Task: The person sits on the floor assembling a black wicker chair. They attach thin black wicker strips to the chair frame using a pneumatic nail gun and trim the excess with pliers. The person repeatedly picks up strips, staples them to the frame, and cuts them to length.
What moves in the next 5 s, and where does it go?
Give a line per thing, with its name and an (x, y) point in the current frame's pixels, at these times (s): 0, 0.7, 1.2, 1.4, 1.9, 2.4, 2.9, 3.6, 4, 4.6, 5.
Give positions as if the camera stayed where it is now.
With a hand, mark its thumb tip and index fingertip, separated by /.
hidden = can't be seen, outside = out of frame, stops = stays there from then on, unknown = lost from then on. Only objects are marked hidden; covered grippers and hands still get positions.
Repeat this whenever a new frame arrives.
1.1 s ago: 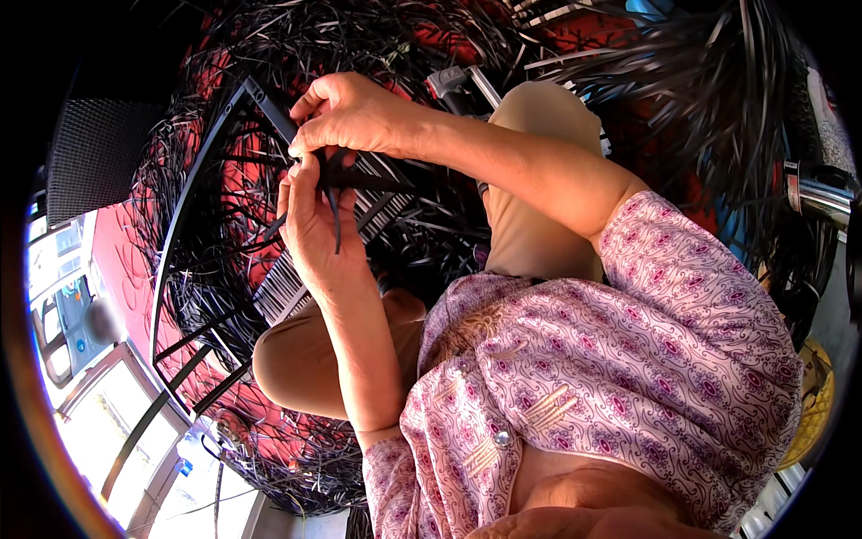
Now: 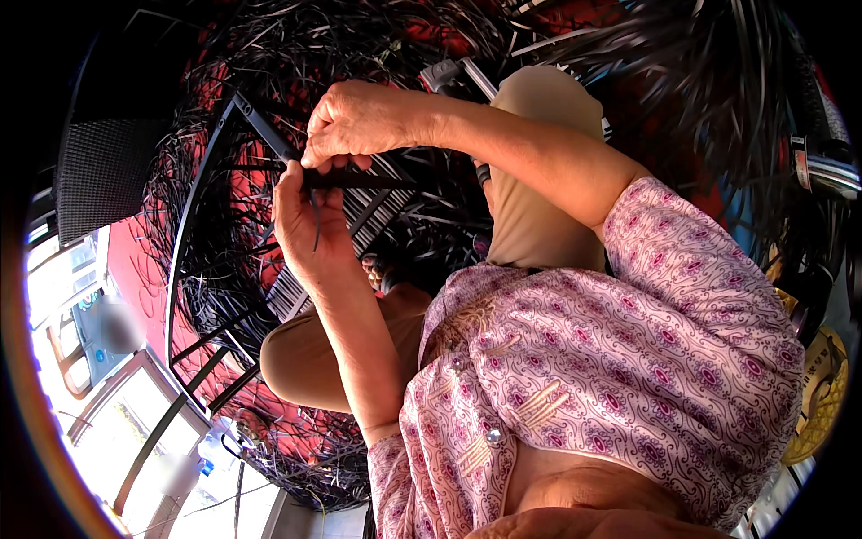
grey pneumatic nail gun: (454, 81) (454, 81) (454, 81) (458, 95) (468, 87) (445, 31) (362, 100) (354, 105) (350, 111) (340, 116) (338, 123)
short black wicker strip: (304, 189) hidden hidden hidden (301, 266) (326, 220) (327, 193) (331, 183) stops
curved black wicker strip: (317, 222) (323, 226) (313, 223) (310, 255) (327, 307) (354, 247) (374, 192) (378, 177) stops
left hand: (290, 168)/(298, 157) (287, 173)/(294, 161) (285, 166)/(300, 159) (281, 193)/(296, 182) (288, 242)/(291, 251) (316, 195)/(319, 216) (335, 152)/(340, 178) (342, 143)/(343, 164) stops
right hand: (305, 166)/(325, 168) (325, 53)/(364, 59) (536, 125)/(536, 133) (472, 112)/(475, 105) (461, 111)/(471, 86) (438, 61)/(440, 29) (355, 148)/(367, 135) (349, 156)/(364, 137) (349, 162)/(366, 145) (338, 165)/(358, 150) (340, 172)/(364, 158)

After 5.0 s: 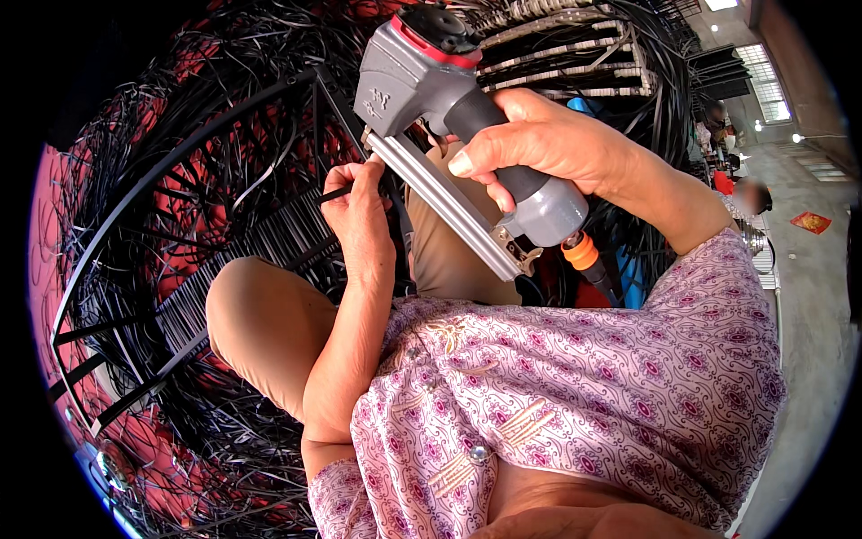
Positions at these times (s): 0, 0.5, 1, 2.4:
grey pneumatic nail gun: (462, 124) (460, 126) (458, 124) (417, 150)
short black wicker strip: (338, 194) (339, 192) (339, 193) (332, 218)
curved black wicker strip: (400, 208) (400, 206) (402, 206) (380, 241)
left hand: (374, 155)/(366, 177) (372, 157)/(367, 176) (372, 159)/(366, 179) (316, 190)/(349, 200)
right hand: (456, 167)/(469, 167) (458, 169)/(460, 166) (453, 171)/(463, 172) (421, 179)/(429, 151)

